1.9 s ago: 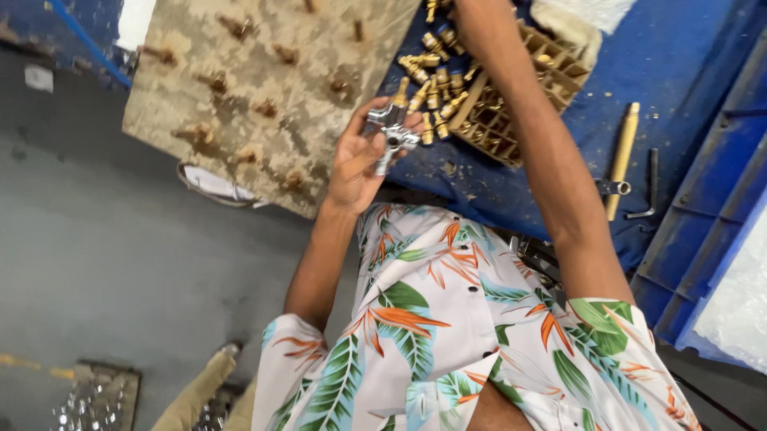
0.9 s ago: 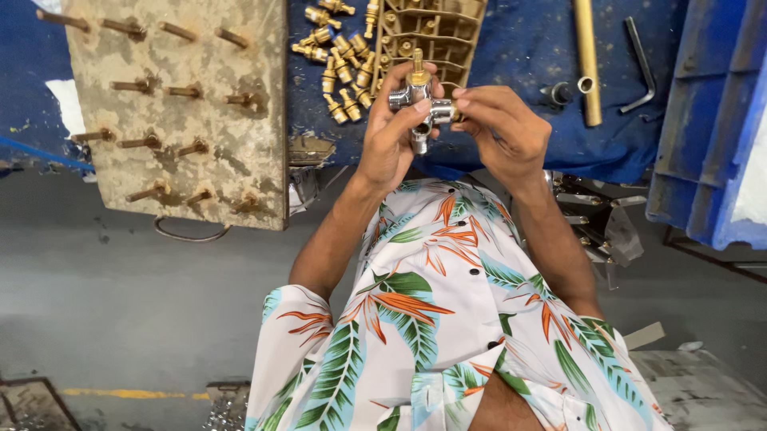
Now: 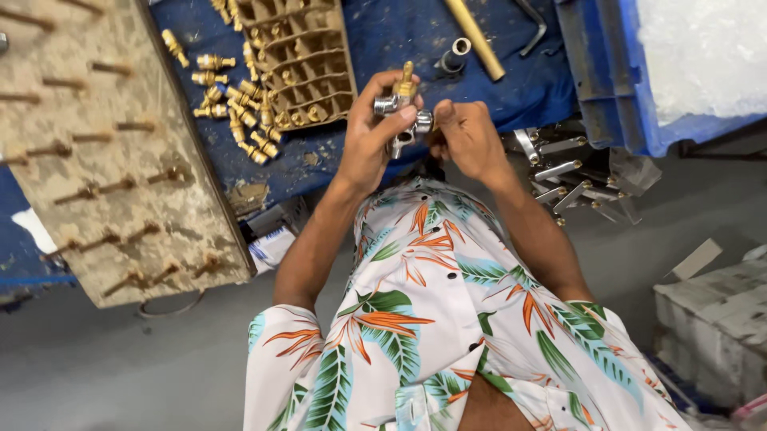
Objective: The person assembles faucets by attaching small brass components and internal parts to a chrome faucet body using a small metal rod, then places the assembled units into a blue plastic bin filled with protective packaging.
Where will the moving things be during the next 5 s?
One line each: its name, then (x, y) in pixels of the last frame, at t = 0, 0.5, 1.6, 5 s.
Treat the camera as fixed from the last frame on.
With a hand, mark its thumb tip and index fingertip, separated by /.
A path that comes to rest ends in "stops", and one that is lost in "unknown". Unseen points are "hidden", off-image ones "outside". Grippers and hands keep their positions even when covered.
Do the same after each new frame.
chrome faucet body with brass stem: (404, 116) (455, 37) (460, 66) (468, 49)
brass rod: (473, 34) (450, 19) (501, 152) (565, 121)
left hand: (408, 109)/(410, 81) (471, 43)/(465, 15) (482, 28)/(478, 26) (478, 82)/(463, 39)
right hand: (438, 107)/(432, 140) (456, 67)/(469, 40) (504, 185)/(513, 165) (568, 158)/(568, 143)

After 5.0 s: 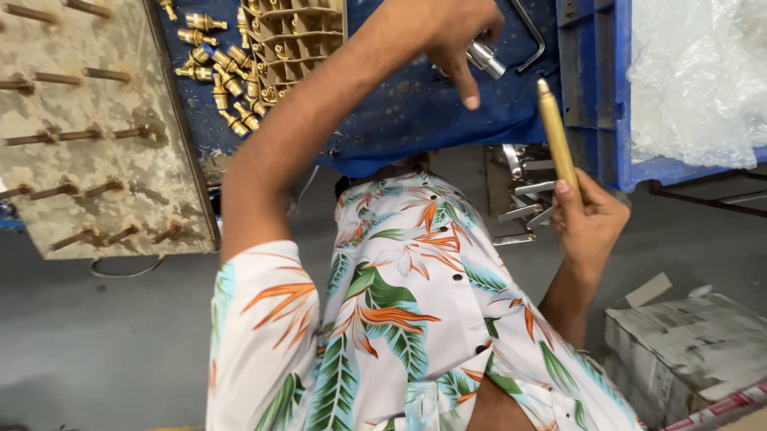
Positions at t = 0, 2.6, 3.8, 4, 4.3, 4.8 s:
chrome faucet body with brass stem: (477, 53) (110, 18) hidden hidden outside outside
brass rod: (558, 144) (511, 33) (511, 13) (513, 15) (503, 21) (503, 27)
left hand: (481, 88)/(474, 41) (145, 33)/(128, 21) (234, 5)/outside outside outside (257, 2)/outside
right hand: (554, 181)/(556, 166) (510, 72)/(516, 62) (535, 51)/(535, 45) stops

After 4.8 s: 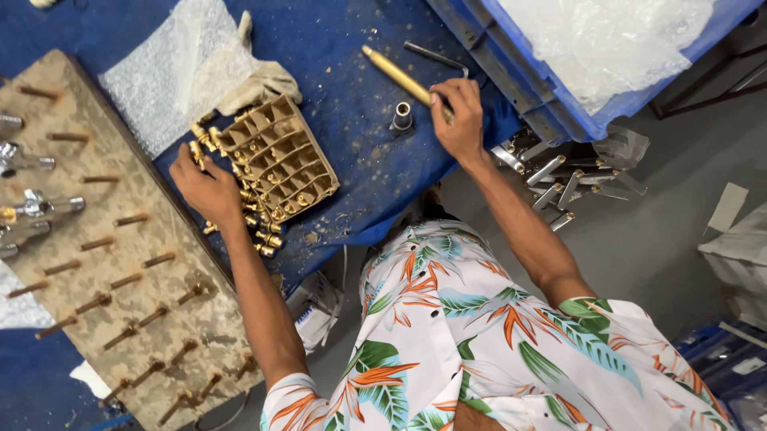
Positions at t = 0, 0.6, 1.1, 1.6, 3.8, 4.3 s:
brass rod: (405, 81) (388, 84) stops
white printed plastic bag: hidden hidden hidden outside hidden (374, 121)
left hand: (207, 160)/(183, 146) (202, 161)/(183, 150) (175, 156)/(156, 144) (185, 150)/(168, 144) (300, 131)/(245, 56) (364, 157)/(314, 93)
right hand: (437, 94)/(437, 88) (538, 349)/(522, 337) (598, 288)/(560, 287) outside unknown

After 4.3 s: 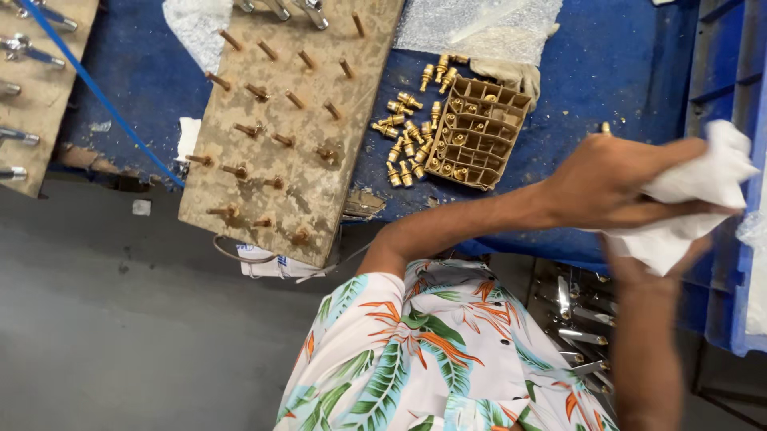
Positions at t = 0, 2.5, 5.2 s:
white printed plastic bag: (689, 198) outside hidden
left hand: (704, 213)/(715, 147) outside outside
right hand: (674, 246)/(680, 187) outside unknown

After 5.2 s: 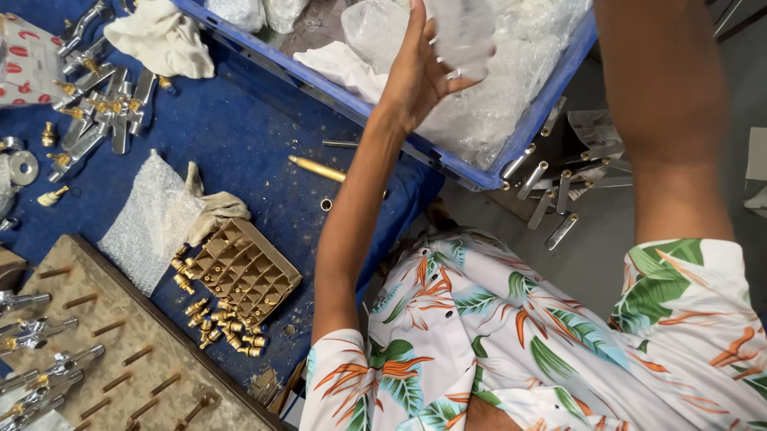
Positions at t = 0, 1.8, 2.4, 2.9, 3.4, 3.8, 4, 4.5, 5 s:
clear plastic wrap: (461, 36) (384, 82) (408, 91) (410, 70) (414, 68) hidden hidden hidden hidden
chrome faucet body: hidden hidden hidden hidden outside (281, 80) (194, 185) (184, 255) (175, 149)
chrome faucet body: hidden (449, 80) (377, 57) (372, 15) outside (311, 72) (221, 132) (219, 100) (189, 122)
left hand: (420, 23)/(448, 15) (362, 26)/(361, 21) (442, 114)/(441, 109) (404, 82)/(406, 78) (389, 54)/(372, 36) (264, 56)/(267, 55) (169, 179)/(184, 162) (165, 249)/(174, 231) (196, 146)/(172, 144)

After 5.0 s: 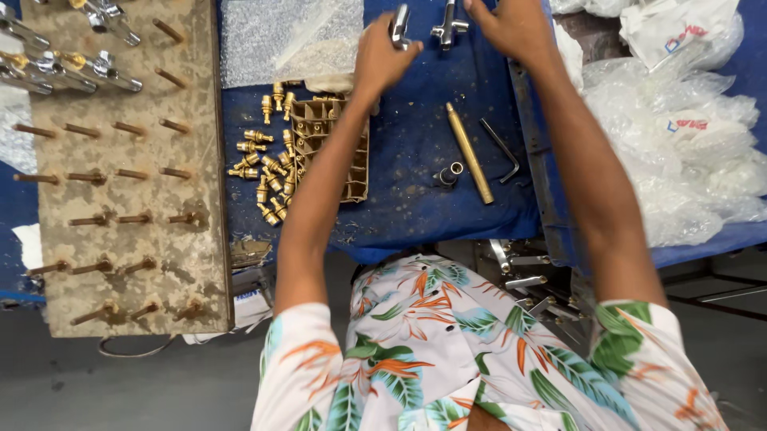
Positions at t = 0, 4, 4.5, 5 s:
chrome faucet body: (399, 29) outside stops
chrome faucet body: hidden (661, 156) (679, 166) (648, 110)
right hand: (476, 8)/outside (669, 184)/(680, 161) (657, 174)/(670, 148) (637, 106)/(638, 94)

